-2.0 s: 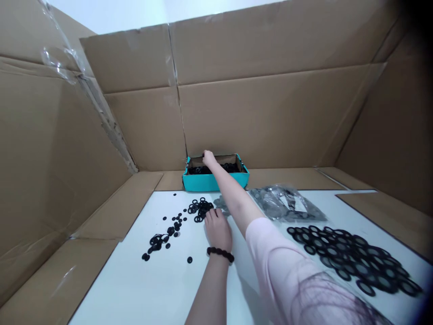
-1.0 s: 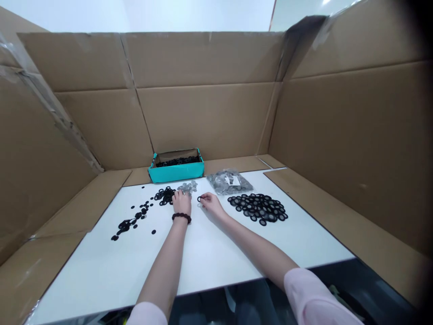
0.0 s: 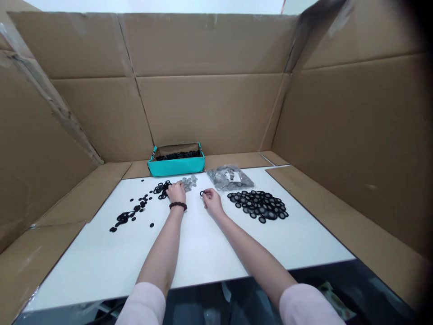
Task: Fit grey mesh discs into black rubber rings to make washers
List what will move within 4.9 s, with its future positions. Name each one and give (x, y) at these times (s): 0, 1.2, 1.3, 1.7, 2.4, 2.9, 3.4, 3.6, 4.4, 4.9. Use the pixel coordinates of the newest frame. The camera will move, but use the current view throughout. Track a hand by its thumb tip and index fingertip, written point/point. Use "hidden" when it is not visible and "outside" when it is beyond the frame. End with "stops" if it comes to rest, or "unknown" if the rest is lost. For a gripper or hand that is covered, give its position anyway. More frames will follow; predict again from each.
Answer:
left hand: (181, 184)/(182, 184) (195, 196)/(196, 196) (194, 197)/(196, 196) (197, 198)/(198, 198) (198, 201)/(200, 196) (198, 199)/(197, 201) (200, 200)/(197, 202) (200, 201)/(198, 203) (200, 200)/(199, 202) (198, 199)/(202, 199)
right hand: (202, 194)/(204, 194) (194, 196)/(200, 200) (194, 198)/(200, 200) (195, 198)/(201, 199) (199, 199)/(201, 200) (200, 201)/(201, 203) (200, 201)/(200, 203) (200, 200)/(201, 202) (200, 199)/(202, 201) (197, 202)/(200, 204)

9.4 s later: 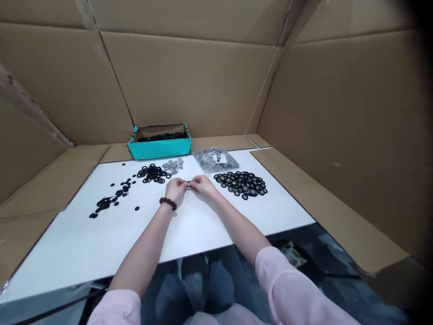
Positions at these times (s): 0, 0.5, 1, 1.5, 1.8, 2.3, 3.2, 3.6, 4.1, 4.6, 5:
right hand: (188, 185)/(191, 187) (188, 186)/(189, 187) (189, 188)/(190, 189) (188, 184)/(190, 186) (188, 187)/(190, 187) (187, 184)/(190, 184) (189, 177)/(185, 177) (189, 177)/(187, 177) (189, 176)/(188, 175) (188, 179)/(186, 176) (188, 179)/(184, 179)

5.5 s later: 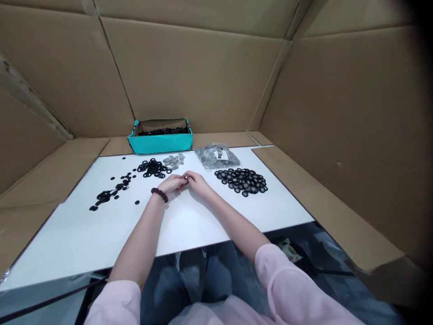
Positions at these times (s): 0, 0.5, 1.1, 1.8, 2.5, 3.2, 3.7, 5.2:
black rubber ring: (186, 178) (188, 179) (197, 174) (225, 161) hidden hidden hidden hidden
grey mesh disc: (186, 178) (188, 179) (197, 174) (225, 161) hidden hidden hidden hidden
black rubber ring: hidden hidden hidden hidden (168, 167) (180, 173) (188, 178) (190, 181)
left hand: (187, 182)/(187, 183) (188, 184)/(187, 185) (182, 175)/(182, 176) (150, 172)/(146, 170) (170, 168)/(169, 164) (178, 173)/(182, 167) (189, 179)/(189, 178) (186, 180)/(193, 178)
right hand: (189, 178)/(183, 179) (189, 179)/(183, 182) (202, 174)/(194, 173) (227, 166)/(224, 165) (182, 160)/(179, 160) (191, 177)/(192, 177) (188, 181)/(189, 181) (187, 183)/(191, 183)

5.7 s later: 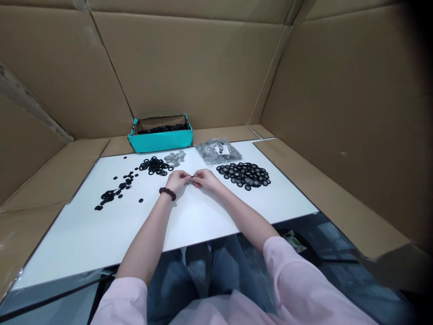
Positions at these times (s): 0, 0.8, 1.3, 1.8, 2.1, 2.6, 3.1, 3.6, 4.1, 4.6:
black rubber ring: (192, 179) (193, 177) (195, 176) (193, 175) (193, 176) (193, 172) (193, 173) (194, 173) (194, 172) (192, 169)
grey mesh disc: (192, 179) (193, 177) (195, 176) (193, 175) (193, 176) (193, 172) (193, 173) (194, 173) (194, 172) (192, 169)
left hand: (191, 178)/(190, 180) (192, 178)/(194, 175) (193, 177)/(193, 177) (190, 175)/(193, 172) (192, 175)/(193, 177) (191, 174)/(195, 171) (191, 173)/(192, 175) (192, 173)/(194, 173) (192, 172)/(192, 173) (192, 173)/(192, 170)
right hand: (192, 181)/(193, 181) (191, 179)/(194, 179) (195, 176)/(196, 179) (193, 176)/(195, 177) (193, 178)/(195, 179) (193, 174)/(194, 176) (191, 176)/(196, 176) (191, 176)/(195, 176) (193, 176)/(195, 177) (191, 171)/(195, 169)

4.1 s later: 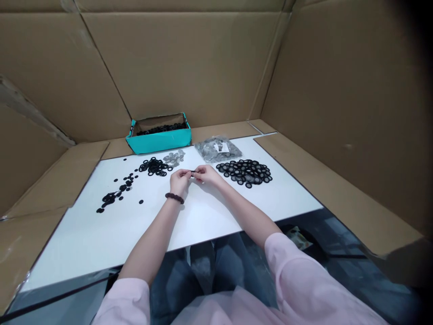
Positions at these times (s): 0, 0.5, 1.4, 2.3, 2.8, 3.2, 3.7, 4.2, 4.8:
black rubber ring: (193, 172) (191, 168) (192, 172) (229, 152) (237, 152) hidden hidden hidden hidden
grey mesh disc: (193, 172) (191, 168) (192, 172) (229, 152) (237, 152) hidden hidden hidden hidden
black rubber ring: hidden hidden hidden hidden hidden hidden (163, 160) (174, 162) (182, 166)
grey mesh disc: hidden hidden hidden hidden hidden hidden hidden (220, 138) (193, 173)
left hand: (191, 172)/(191, 173) (191, 172)/(191, 169) (191, 172)/(191, 173) (165, 168)/(165, 166) (158, 172)/(158, 165) (154, 171)/(156, 166) (162, 164)/(165, 160) (172, 165)/(175, 162) (180, 170)/(184, 164)
right hand: (192, 175)/(194, 176) (190, 170)/(194, 169) (193, 171)/(188, 170) (232, 154)/(225, 154) (236, 154)/(235, 153) (223, 145)/(221, 143) (224, 142)/(223, 141) (221, 140)/(219, 142) (194, 171)/(191, 170)

